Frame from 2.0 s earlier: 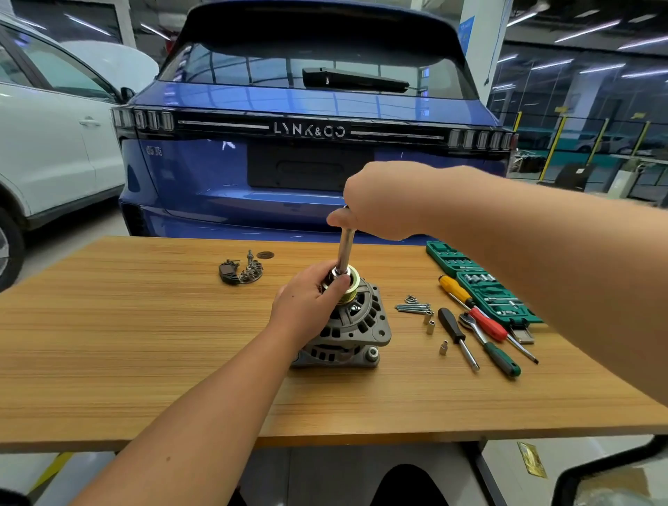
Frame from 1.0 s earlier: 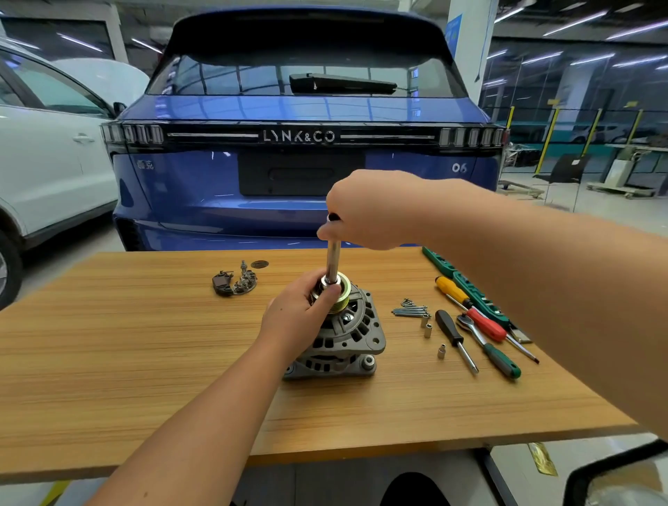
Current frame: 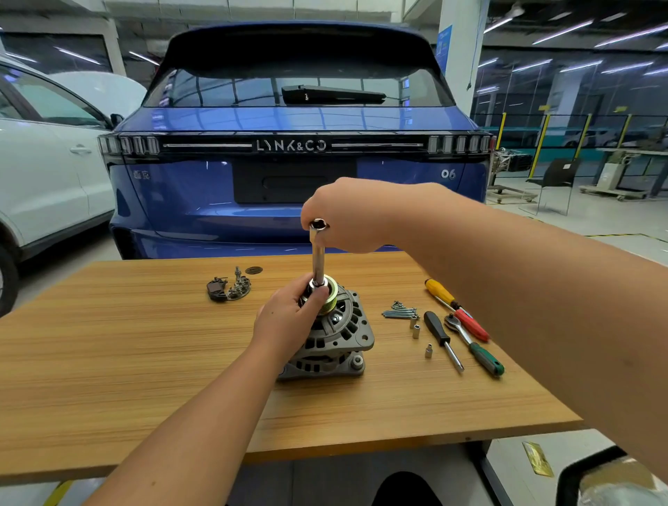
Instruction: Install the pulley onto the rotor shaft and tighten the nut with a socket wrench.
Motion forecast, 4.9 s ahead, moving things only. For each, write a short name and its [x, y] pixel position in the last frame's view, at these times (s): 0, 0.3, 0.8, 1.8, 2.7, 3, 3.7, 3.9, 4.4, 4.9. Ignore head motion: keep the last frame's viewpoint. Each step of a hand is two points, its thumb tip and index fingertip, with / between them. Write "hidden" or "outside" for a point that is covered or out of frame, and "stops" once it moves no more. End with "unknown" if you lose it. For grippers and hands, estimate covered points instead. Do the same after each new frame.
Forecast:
right hand: [318, 229]/[320, 232] [300, 220]/[339, 231] [303, 224]/[340, 229] [314, 230]/[325, 228] [305, 235]/[317, 228] [300, 216]/[347, 234] [295, 228]/[322, 224] [307, 231]/[320, 228] [311, 236]/[319, 234] [312, 234]/[323, 232]

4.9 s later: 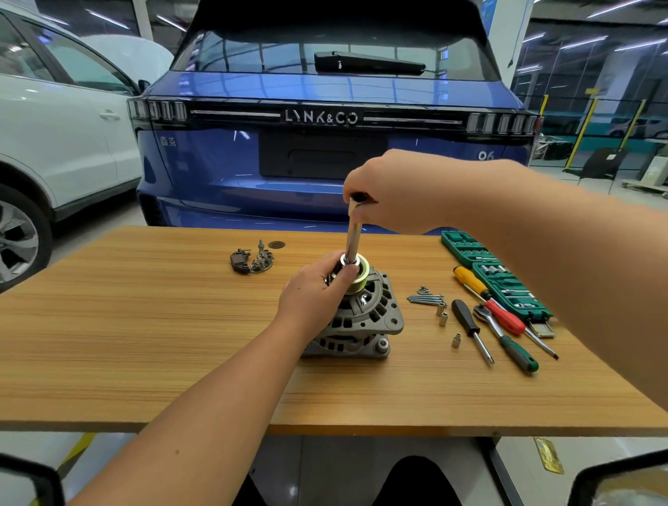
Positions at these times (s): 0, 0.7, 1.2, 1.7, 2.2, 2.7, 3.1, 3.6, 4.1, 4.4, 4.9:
left hand: [351, 262]/[353, 244] [352, 261]/[356, 245] [374, 282]/[349, 243] [366, 295]/[360, 264] [368, 285]/[357, 273] [374, 294]/[365, 270] [377, 290]/[370, 261] [375, 293]/[366, 259] [378, 290]/[368, 260] [378, 287]/[370, 256] [377, 292]/[363, 264]
right hand: [348, 208]/[359, 207] [342, 202]/[381, 207] [343, 194]/[327, 216] [335, 197]/[353, 229] [353, 194]/[354, 231] [340, 200]/[330, 235] [351, 193]/[358, 227] [350, 197]/[336, 221] [347, 195]/[361, 225] [353, 193]/[355, 233] [339, 195]/[346, 238]

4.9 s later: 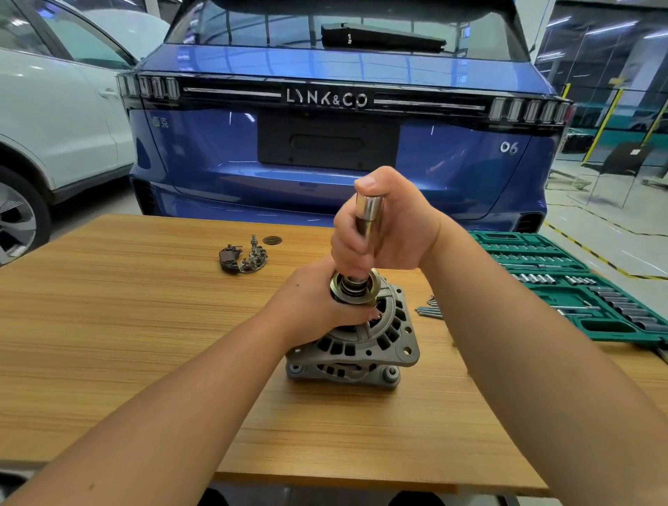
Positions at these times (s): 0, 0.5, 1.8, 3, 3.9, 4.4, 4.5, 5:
left hand: [382, 314]/[367, 276] [383, 310]/[380, 268] [384, 308]/[387, 267] [378, 307]/[370, 275] [388, 311]/[372, 275] [385, 311]/[370, 271] [385, 312]/[372, 266] [385, 311]/[371, 271]
right hand: [335, 195]/[344, 252] [360, 191]/[359, 245] [362, 190]/[358, 247] [361, 191]/[360, 245] [358, 193]/[368, 239] [354, 195]/[357, 249] [353, 190]/[353, 235] [353, 203]/[373, 240]

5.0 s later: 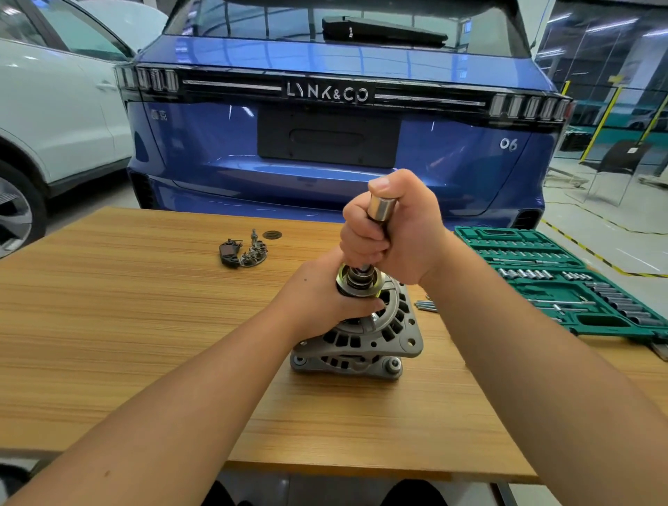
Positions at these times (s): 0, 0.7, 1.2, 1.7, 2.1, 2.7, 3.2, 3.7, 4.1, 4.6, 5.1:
steel socket with extension bar: [371, 242] [365, 238] [399, 204] [460, 237] [474, 270] [471, 291] [482, 273] stops
grey alternator with brass-coloured pulley: [355, 324] [348, 327] [353, 322] [357, 321] [359, 319] [355, 320] [353, 317] [353, 318] [351, 335] [349, 349] [348, 343]
left hand: [386, 303]/[372, 265] [385, 304]/[370, 264] [385, 304]/[368, 256] [387, 302]/[368, 260] [386, 302]/[366, 265] [384, 288]/[366, 256] [321, 263]/[327, 315] [328, 256]/[325, 306] [320, 291]/[319, 307] [320, 342]/[316, 297] [328, 342]/[306, 288]
right hand: [356, 196]/[376, 233] [362, 187]/[365, 233] [407, 132]/[403, 188] [464, 186]/[461, 212] [485, 226]/[474, 248] [453, 205]/[453, 205] [379, 267]/[363, 305] [376, 263]/[366, 301] [386, 291]/[381, 294] [375, 330]/[378, 298] [373, 339]/[382, 294]

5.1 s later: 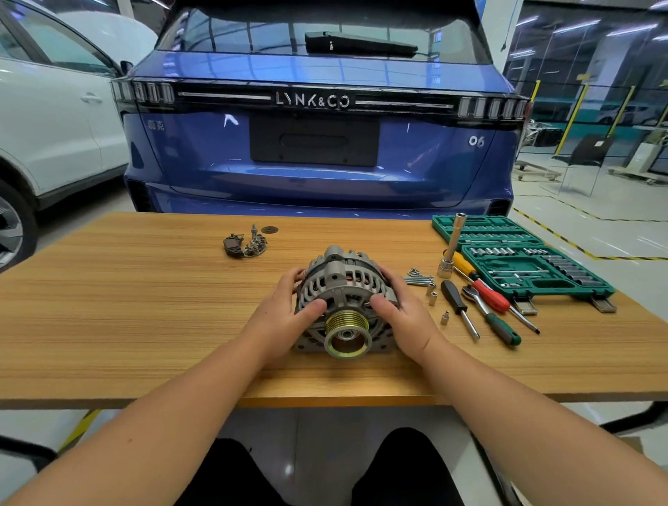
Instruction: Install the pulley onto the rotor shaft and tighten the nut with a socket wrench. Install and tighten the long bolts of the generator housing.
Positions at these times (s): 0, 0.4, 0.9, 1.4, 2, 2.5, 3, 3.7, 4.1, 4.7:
grey alternator with brass-coloured pulley: [344, 302] [339, 303] [328, 298] [332, 298] [333, 304] [340, 299] [337, 299] [334, 303] [333, 299] [331, 295]
left hand: [329, 298]/[307, 263] [349, 287]/[334, 255] [352, 298]/[284, 266] [348, 304]/[298, 278] [293, 268]/[282, 268] [300, 248]/[312, 262] [315, 278]/[299, 252] [304, 261]/[307, 266] [303, 256]/[311, 276] [300, 260]/[311, 274]
right hand: [364, 293]/[369, 263] [330, 246]/[342, 241] [312, 250]/[312, 237] [284, 243]/[313, 261] [324, 263]/[342, 238] [334, 256]/[352, 254] [353, 291]/[364, 250] [361, 266]/[345, 271] [359, 260]/[342, 280] [361, 266]/[345, 282]

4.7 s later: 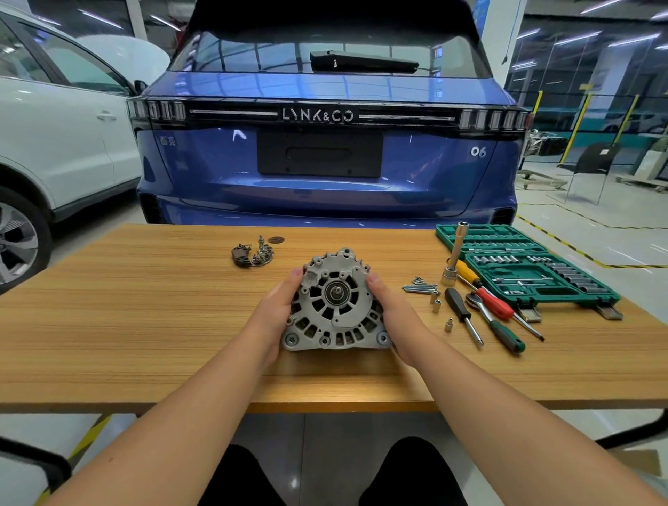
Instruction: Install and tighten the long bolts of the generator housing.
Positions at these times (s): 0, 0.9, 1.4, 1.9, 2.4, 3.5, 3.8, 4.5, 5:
grey alternator with brass-coloured pulley: [336, 303] [324, 284] [320, 284] [324, 285] [326, 284] [331, 283] [330, 284] stops
long steel bolt: hidden hidden hidden hidden hidden [363, 214] [333, 257] [323, 266] [323, 269]
left hand: [306, 269]/[317, 283] [297, 245]/[301, 285] [287, 235]/[272, 249] [310, 245]/[300, 242] [310, 245]/[296, 240] [305, 247]/[288, 242] stops
right hand: [365, 274]/[350, 290] [350, 247]/[345, 282] [380, 251]/[382, 269] [420, 290]/[419, 290] [411, 292]/[412, 293] [376, 201]/[370, 199] [330, 237]/[322, 222] [320, 252]/[319, 248] [316, 261]/[311, 254]

